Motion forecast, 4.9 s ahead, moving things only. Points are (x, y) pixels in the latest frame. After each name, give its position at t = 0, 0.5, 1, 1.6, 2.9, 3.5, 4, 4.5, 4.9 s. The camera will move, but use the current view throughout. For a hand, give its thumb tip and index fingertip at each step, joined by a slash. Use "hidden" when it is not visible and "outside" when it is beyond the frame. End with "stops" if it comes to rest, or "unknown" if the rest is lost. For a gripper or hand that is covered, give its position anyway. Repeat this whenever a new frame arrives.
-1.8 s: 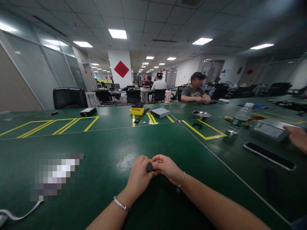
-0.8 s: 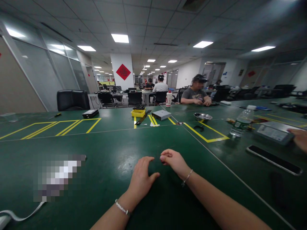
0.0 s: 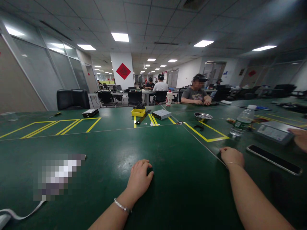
small dark USB drive with metal plug: (203, 156) (223, 154) (223, 154) hidden hidden (154, 166) (151, 168) (152, 169) (152, 171)
small orange cap: hidden (222, 152) (222, 152) (222, 152) (222, 152) (222, 152) (222, 152) (203, 155) (185, 158)
left hand: (151, 172)/(152, 168) (151, 172)/(152, 165) (153, 173)/(153, 163) (153, 173)/(154, 163) (153, 173)/(153, 163) (156, 176)/(157, 166) (152, 171)/(153, 167) stops

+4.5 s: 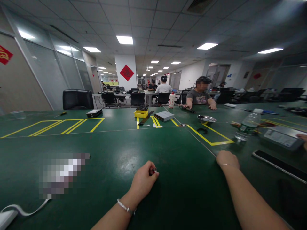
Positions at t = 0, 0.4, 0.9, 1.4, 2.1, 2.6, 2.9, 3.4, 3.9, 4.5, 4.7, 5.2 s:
small dark USB drive with metal plug: (155, 171) (155, 173) (158, 171) (156, 170) hidden hidden hidden (160, 168) (189, 164) (219, 159) (228, 158) (228, 158)
small orange cap: (207, 159) (189, 161) (162, 164) hidden hidden hidden hidden hidden hidden hidden (228, 156) (228, 156)
left hand: (156, 173)/(156, 171) (155, 175)/(155, 173) (158, 175)/(160, 170) (160, 176)/(159, 173) (158, 170)/(157, 168) (157, 168)/(157, 170) (159, 169)/(157, 172) (159, 169)/(158, 171) (157, 167)/(157, 167) (157, 169)/(158, 168) stops
right hand: (220, 156)/(218, 158) (196, 151)/(193, 152) (164, 166)/(160, 164) (159, 168)/(155, 169) (156, 171)/(149, 166) (156, 172)/(152, 166) (157, 172)/(158, 171) (160, 169)/(161, 167) (221, 151)/(224, 153) (220, 151)/(226, 149) (200, 146)/(201, 141) (164, 168)/(161, 157)

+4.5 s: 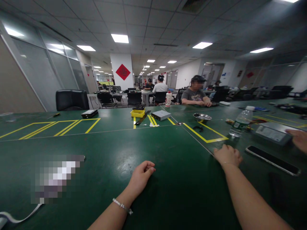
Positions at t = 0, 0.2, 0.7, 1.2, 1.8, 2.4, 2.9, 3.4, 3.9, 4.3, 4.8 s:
small dark USB drive with metal plug: (214, 156) (223, 154) (223, 154) hidden hidden (161, 162) (158, 163) (155, 164) (152, 164) stops
small orange cap: hidden (222, 152) (222, 152) (222, 152) (222, 152) (222, 152) (222, 152) (200, 155) (178, 157) (160, 159) (156, 162)
left hand: (154, 168)/(155, 167) (154, 169)/(155, 167) (154, 169)/(156, 167) (154, 169)/(155, 168) (154, 169)/(155, 168) (155, 167)/(156, 165) (155, 168)/(154, 176) (149, 161)/(152, 166) (152, 164)/(152, 164) (154, 170)/(152, 165) (153, 170)/(154, 167)
right hand: (215, 148)/(221, 146) (196, 144)/(197, 138) (161, 166)/(158, 156) (219, 153)/(215, 150) (218, 148)/(215, 148) (164, 162)/(161, 162) (163, 165)/(160, 157) (217, 153)/(215, 154) (189, 147)/(187, 147) (162, 162)/(160, 157) (157, 166)/(155, 162)

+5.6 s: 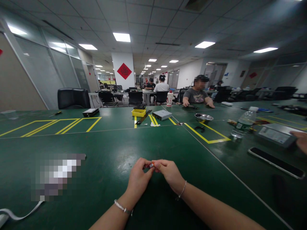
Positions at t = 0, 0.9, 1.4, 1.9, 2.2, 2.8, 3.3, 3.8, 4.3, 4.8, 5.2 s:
small dark USB drive with metal plug: (151, 165) (183, 147) (198, 150) (214, 154) (225, 156) (225, 156) (206, 156) (186, 156) (166, 156) (150, 167) (147, 162)
small orange cap: (154, 164) hidden hidden hidden (223, 153) (223, 153) (223, 153) (223, 153) (223, 153) (223, 153) hidden
left hand: (153, 167)/(153, 167) (151, 167)/(150, 162) (151, 168)/(153, 169) (148, 168)/(150, 162) (150, 170)/(151, 160) (152, 174)/(154, 165) (152, 174)/(154, 165) unknown
right hand: (154, 163)/(151, 163) (185, 146)/(182, 145) (220, 151)/(218, 151) unknown

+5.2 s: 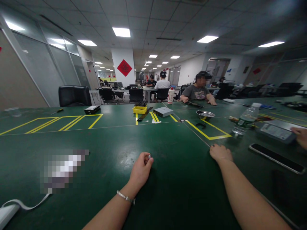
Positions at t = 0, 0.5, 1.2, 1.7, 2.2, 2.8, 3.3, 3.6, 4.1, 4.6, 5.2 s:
small dark USB drive with metal plug: (149, 157) (150, 158) (152, 156) (154, 161) (154, 160) (152, 161) (149, 161) (149, 161) (175, 144) (196, 147) (222, 151)
small orange cap: hidden hidden hidden (160, 159) (158, 160) (155, 160) (153, 158) (152, 159) hidden hidden (221, 149)
left hand: (152, 159)/(151, 157) (152, 160)/(150, 155) (152, 159)/(155, 156) (154, 163)/(154, 163) (154, 162)/(155, 163) (152, 164)/(152, 162) (150, 161)/(150, 162) (149, 160)/(149, 162) (154, 165)/(151, 154) (152, 164)/(152, 158) (154, 168)/(155, 158)
right hand: (213, 147)/(213, 148) (200, 144)/(196, 143) (161, 153)/(161, 156) (159, 156)/(160, 158) (159, 156)/(159, 158) (155, 160)/(156, 160) (155, 157)/(150, 160) (154, 159)/(149, 160) (178, 143)/(177, 144) unknown

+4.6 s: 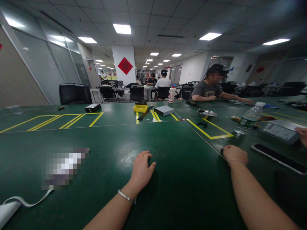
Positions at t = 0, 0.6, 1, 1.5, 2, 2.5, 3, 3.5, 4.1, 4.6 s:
small dark USB drive with metal plug: (197, 146) (224, 150) (224, 150) hidden hidden hidden hidden (164, 152) hidden hidden
left hand: (153, 163)/(153, 157) (154, 167)/(156, 156) (156, 170)/(158, 158) (157, 170)/(158, 159) unknown

